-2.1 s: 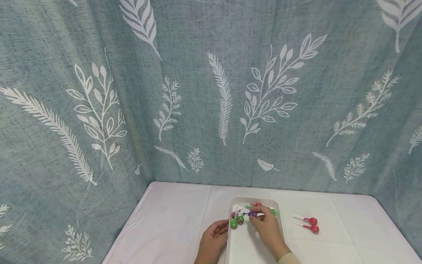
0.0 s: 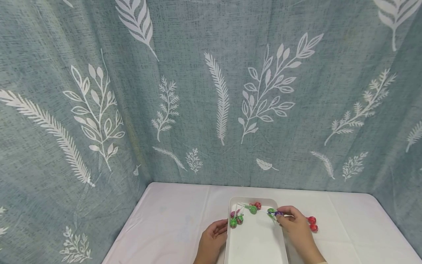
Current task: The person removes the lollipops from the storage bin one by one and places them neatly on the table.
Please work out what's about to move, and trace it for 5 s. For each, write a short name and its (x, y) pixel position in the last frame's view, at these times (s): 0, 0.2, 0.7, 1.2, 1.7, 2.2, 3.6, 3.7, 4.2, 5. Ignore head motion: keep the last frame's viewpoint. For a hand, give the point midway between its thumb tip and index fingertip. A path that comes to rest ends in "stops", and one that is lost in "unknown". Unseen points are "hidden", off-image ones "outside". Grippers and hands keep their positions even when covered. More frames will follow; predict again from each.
purple lollipop: (277, 214) (280, 214) (287, 217) (295, 220) (302, 224) (307, 228) (312, 235) stops
right hand: (266, 209) (268, 210) (276, 212) (285, 216) (291, 219) (296, 222) (305, 228) (305, 228) (307, 230) (308, 223)

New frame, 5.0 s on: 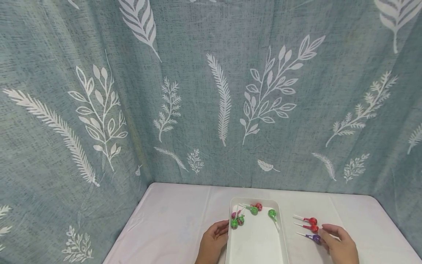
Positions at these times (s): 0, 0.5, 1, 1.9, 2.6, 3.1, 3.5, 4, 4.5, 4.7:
right hand: (309, 224) (305, 219) (298, 217) (276, 216) (260, 211) (252, 209) (246, 207) (242, 205) stops

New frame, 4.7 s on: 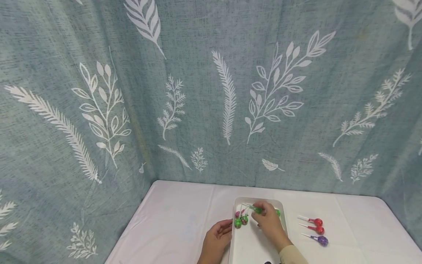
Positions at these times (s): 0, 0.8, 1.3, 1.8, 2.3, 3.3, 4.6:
green lollipop: (256, 210) (258, 209) (255, 216) (254, 214) (256, 214) (259, 210) (266, 210)
right hand: (244, 206) (245, 208) (244, 214) (244, 210) (245, 210) (248, 205) (255, 205)

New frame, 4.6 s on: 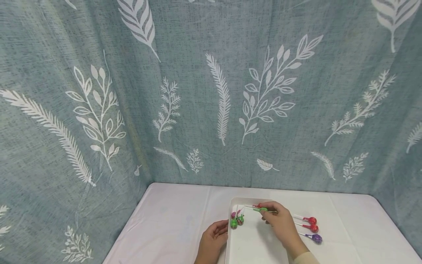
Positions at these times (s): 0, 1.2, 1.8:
green lollipop: (262, 210) (281, 217) (291, 221)
right hand: (251, 205) (268, 211) (279, 214)

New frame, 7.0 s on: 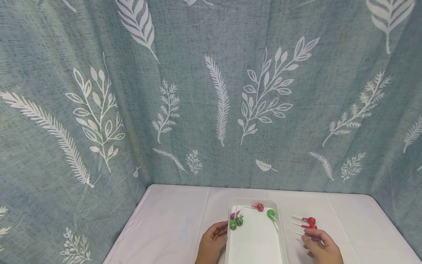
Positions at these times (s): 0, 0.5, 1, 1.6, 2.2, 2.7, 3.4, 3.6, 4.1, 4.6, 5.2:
right hand: (292, 230) (277, 226) (263, 223) (250, 221) (241, 219) (234, 215) (230, 212) (229, 212) (228, 215) (230, 220) (230, 220)

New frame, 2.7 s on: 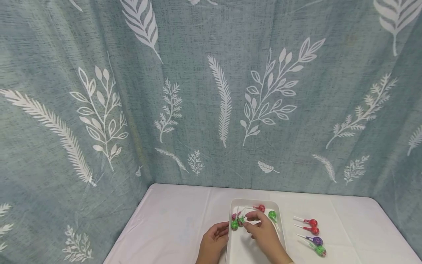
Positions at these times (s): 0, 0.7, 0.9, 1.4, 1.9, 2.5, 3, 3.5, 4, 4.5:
green and red lollipop: (241, 221) (241, 220) (242, 219) (241, 220) (244, 224) (246, 225) (248, 223) (254, 217) (254, 217) (257, 218)
right hand: (236, 216) (231, 212) (231, 213) (230, 216) (231, 221) (231, 221) (235, 220) (236, 209) (241, 210) (246, 212)

